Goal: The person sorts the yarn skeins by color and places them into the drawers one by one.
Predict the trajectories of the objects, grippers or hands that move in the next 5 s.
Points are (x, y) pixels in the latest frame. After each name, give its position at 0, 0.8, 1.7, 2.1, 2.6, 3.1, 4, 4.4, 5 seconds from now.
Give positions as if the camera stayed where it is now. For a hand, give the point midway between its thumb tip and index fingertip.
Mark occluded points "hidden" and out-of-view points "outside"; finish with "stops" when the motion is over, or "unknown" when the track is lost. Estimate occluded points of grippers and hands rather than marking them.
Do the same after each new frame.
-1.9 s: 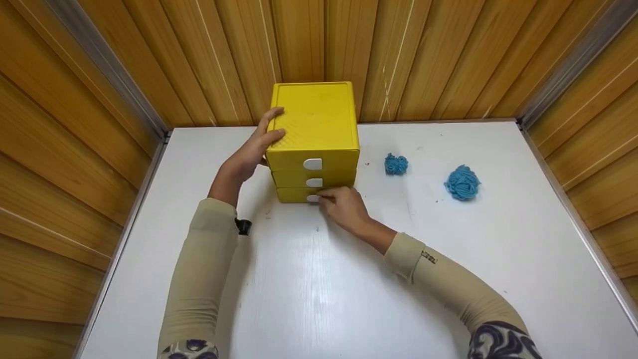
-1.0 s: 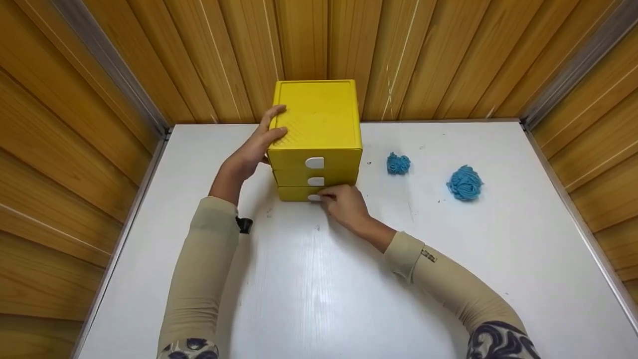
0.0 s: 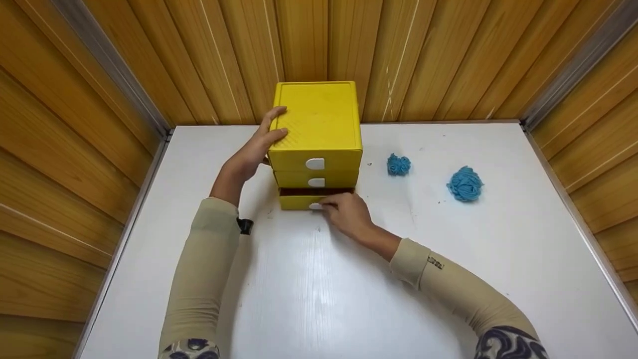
yellow plastic drawer with white handle: (315, 198) (316, 205) (317, 211) (316, 216) stops
right hand: (325, 209) (326, 224) (326, 239) (325, 247) (326, 250) (332, 242) (399, 204) (421, 195) (451, 184)

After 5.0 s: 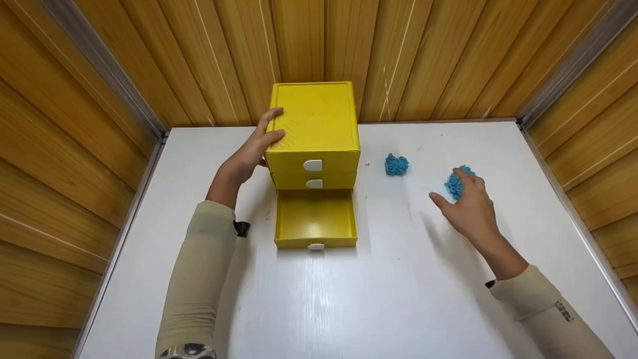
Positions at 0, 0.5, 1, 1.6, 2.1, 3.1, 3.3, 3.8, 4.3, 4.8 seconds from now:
right hand: (449, 184) (460, 180) (457, 180) (465, 178) (471, 179) stops

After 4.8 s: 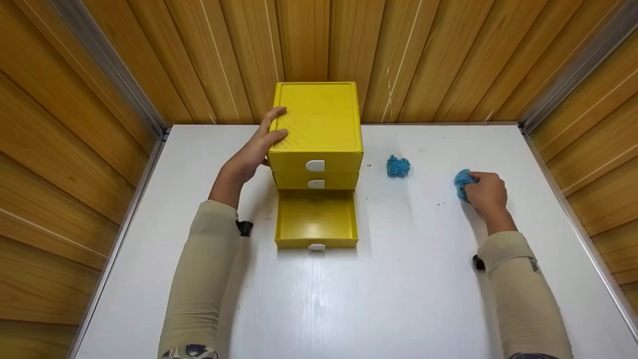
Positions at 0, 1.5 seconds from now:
large blue yarn skein: (464, 185) (411, 191)
right hand: (475, 182) (420, 187)

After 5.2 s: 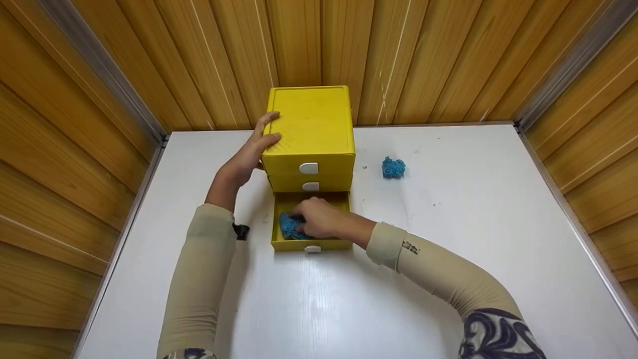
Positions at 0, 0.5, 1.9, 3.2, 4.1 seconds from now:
right hand: (297, 225) (296, 221) (379, 217) (407, 178) (396, 166)

